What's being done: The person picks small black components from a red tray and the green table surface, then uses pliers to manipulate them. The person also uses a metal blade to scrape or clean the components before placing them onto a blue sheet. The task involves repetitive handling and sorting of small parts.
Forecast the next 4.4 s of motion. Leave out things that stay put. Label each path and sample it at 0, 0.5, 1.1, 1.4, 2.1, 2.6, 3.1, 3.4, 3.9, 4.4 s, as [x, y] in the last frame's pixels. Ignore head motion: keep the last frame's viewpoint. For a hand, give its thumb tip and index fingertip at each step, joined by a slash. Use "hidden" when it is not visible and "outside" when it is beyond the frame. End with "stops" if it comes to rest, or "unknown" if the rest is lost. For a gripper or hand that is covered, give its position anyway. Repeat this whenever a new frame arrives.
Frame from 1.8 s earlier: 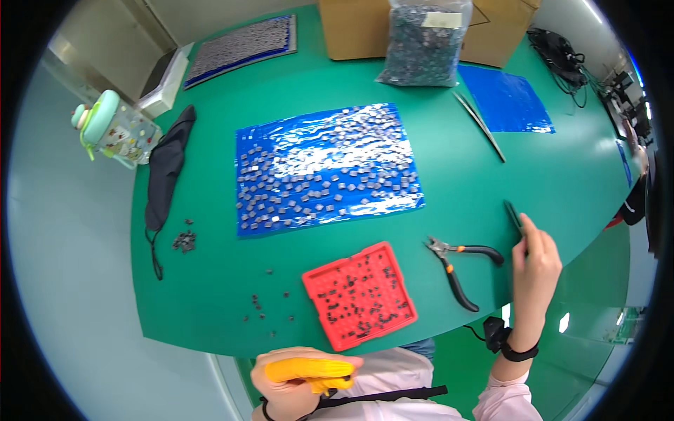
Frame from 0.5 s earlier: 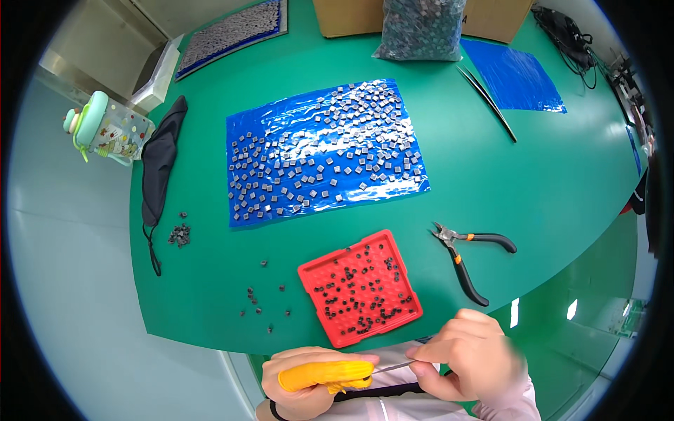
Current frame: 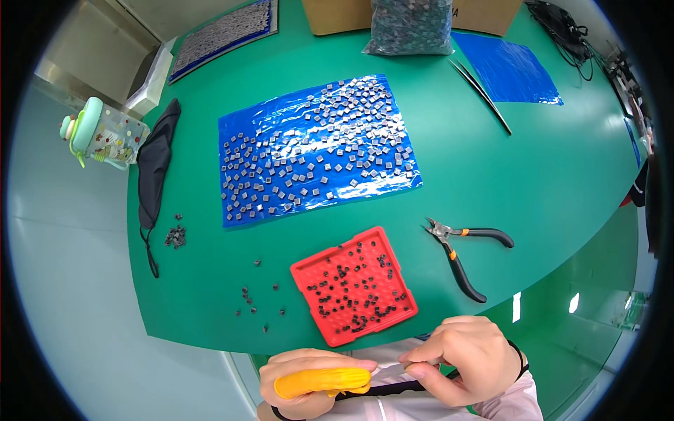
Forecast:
flat metal blade: [398, 366] [399, 369] [403, 366] [410, 363] [404, 362] [404, 365] [405, 364] [404, 367] [432, 354] [415, 364]
left hand: [344, 377]/[350, 365] [351, 382]/[355, 368] [353, 376]/[354, 367] [354, 376]/[354, 366] [363, 373]/[357, 363] [356, 383]/[354, 368] [348, 381]/[351, 365] [370, 386]/[363, 368] [357, 366]/[363, 360] [356, 368]/[362, 366]
right hand: [407, 365]/[414, 360] [408, 369]/[413, 359] [411, 365]/[414, 359] [418, 358]/[421, 353] [416, 356]/[419, 352] [414, 364]/[421, 360] [417, 362]/[418, 357] [415, 365]/[416, 360] [422, 367]/[420, 355] [414, 360]/[408, 352]

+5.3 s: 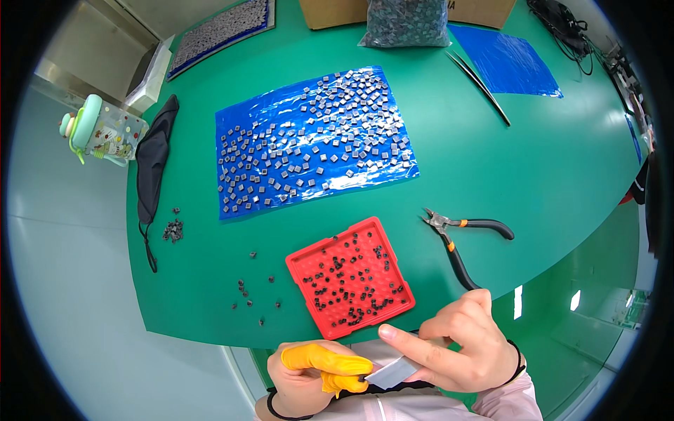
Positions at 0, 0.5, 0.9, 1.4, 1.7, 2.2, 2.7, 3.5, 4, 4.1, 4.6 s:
flat metal blade: [402, 368] [404, 365] [405, 362] [406, 356] [405, 347] [424, 354] [434, 360] [532, 198] [530, 207] [530, 206] [534, 211]
small black component: [361, 378] [366, 375] [365, 372] [369, 368] [372, 364] [375, 367] [382, 362] [309, 185] [313, 184] [307, 186] hidden
left hand: [354, 366]/[358, 360] [351, 367]/[349, 355] [350, 368]/[348, 355] [359, 366]/[360, 353] [369, 364]/[369, 352] [371, 367]/[372, 355] [367, 365]/[364, 349] [284, 207]/[294, 185] [282, 213]/[300, 185] [275, 213]/[286, 186] [220, 304]/[218, 286]
right hand: [396, 376]/[385, 335] [401, 371]/[387, 332] [397, 373]/[390, 329] [402, 361]/[393, 328] [404, 360]/[399, 321] [387, 377]/[378, 346] [394, 360]/[390, 348] [531, 221]/[544, 187] [529, 221]/[544, 186] [528, 221]/[543, 186] [467, 281]/[480, 223]

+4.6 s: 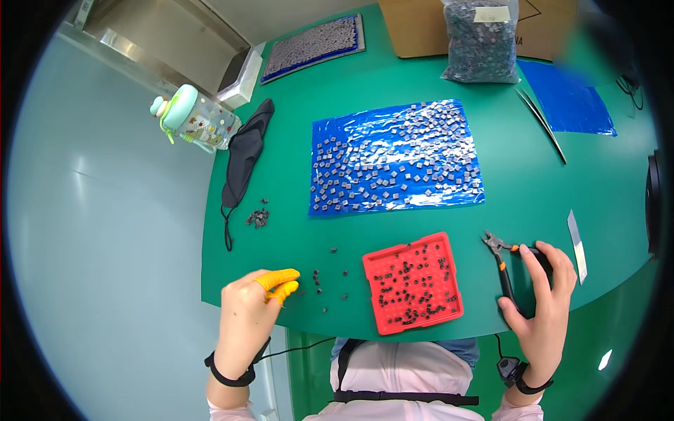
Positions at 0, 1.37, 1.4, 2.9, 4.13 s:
black and orange pliers: [502, 253] [429, 353] [428, 353] [432, 357] [426, 360]
left hand: [287, 289]/[290, 273] [372, 356]/[366, 333] [367, 356]/[362, 331] [383, 361]/[395, 346] [388, 351]/[388, 359]
right hand: [509, 305]/[528, 251] [435, 367]/[442, 328] [435, 367]/[443, 327] [437, 368]/[448, 337] [428, 375]/[447, 341]

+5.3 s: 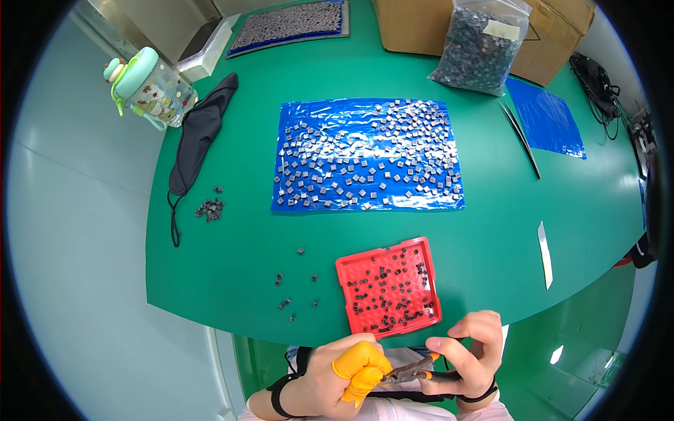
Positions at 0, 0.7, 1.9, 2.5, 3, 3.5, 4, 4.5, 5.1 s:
black and orange pliers: [418, 369] [420, 368] [427, 365] [415, 370] [422, 362] [439, 315] [425, 323] [480, 263] [484, 258]
small black component: [383, 379] [386, 381] [398, 372] [378, 379] [393, 369] [375, 368] [395, 327] [382, 345] [362, 368]
left hand: [382, 372]/[383, 363] [381, 375]/[385, 364] [385, 364]/[382, 349] [381, 370]/[388, 360] [375, 371]/[380, 359] [372, 374]/[366, 357] [374, 341]/[377, 320] [364, 339]/[358, 326] [360, 370]/[347, 325]
right hand: [410, 376]/[431, 344] [408, 381]/[425, 343] [416, 377]/[433, 337] [410, 377]/[419, 344] [414, 375]/[429, 336] [444, 337]/[460, 297] [437, 340]/[443, 306] [472, 292]/[498, 257] [549, 269]/[555, 251]

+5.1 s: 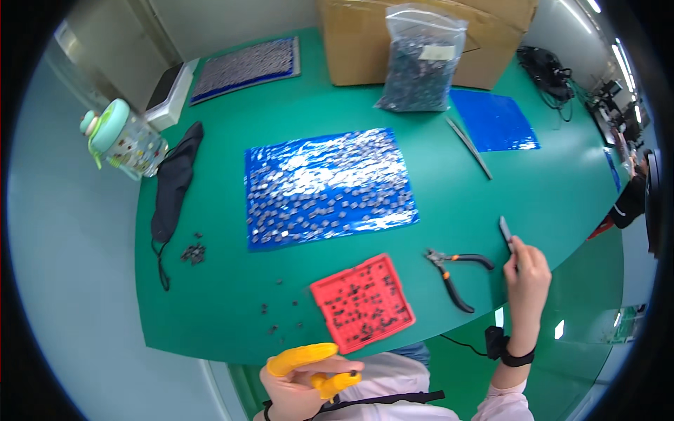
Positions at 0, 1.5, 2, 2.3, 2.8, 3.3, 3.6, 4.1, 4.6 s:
flat metal blade: [508, 236] [394, 360] [391, 360] [387, 362] [380, 356] [390, 355] [393, 358] [387, 365] [395, 359]
small black component: [353, 374] [368, 374] [366, 374] [365, 375] [360, 373] stops
left hand: [352, 376]/[331, 339] [360, 381]/[338, 342] [356, 380]/[334, 346] [357, 382]/[333, 352] [347, 376]/[327, 349] [353, 375]/[346, 362] [356, 374]/[353, 358] [352, 372]/[344, 363] [350, 374]/[345, 363]
right hand: [517, 256]/[519, 239] [385, 369]/[404, 349] [385, 369]/[405, 349] [383, 370]/[401, 352] [381, 362]/[393, 356] [395, 357]/[400, 350] [386, 368]/[382, 355] [388, 374]/[382, 352] [389, 375]/[386, 347]

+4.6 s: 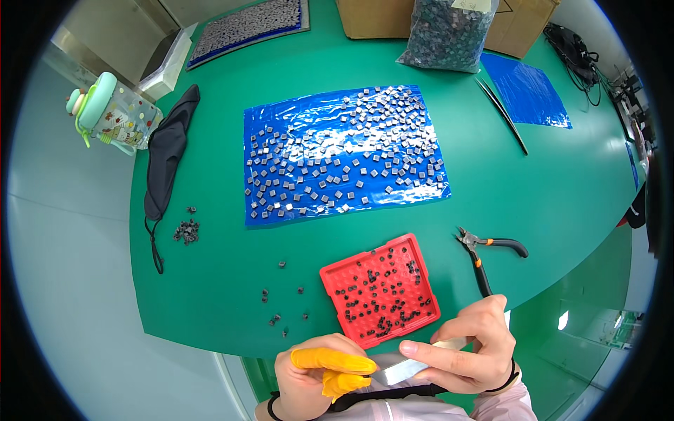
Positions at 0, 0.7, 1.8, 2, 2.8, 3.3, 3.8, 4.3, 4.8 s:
flat metal blade: [414, 366] [450, 354] [431, 399] [494, 303] [537, 222] stops
small black component: [366, 376] [367, 374] [371, 366] [361, 361] [370, 186] [372, 186] hidden hidden hidden
left hand: [361, 377]/[355, 361] [361, 383]/[361, 360] [365, 371]/[359, 341] [355, 369]/[348, 344] [352, 195]/[365, 178] [346, 196]/[359, 178] [244, 316]/[246, 296] [263, 303]/[259, 291] [226, 309]/[222, 299]
right hand: [405, 379]/[405, 349] [455, 363]/[444, 326] [427, 364]/[414, 361] [476, 301]/[493, 262] [539, 242]/[548, 225] [539, 242]/[546, 226] [472, 291]/[495, 238] [527, 314]/[546, 262] unknown

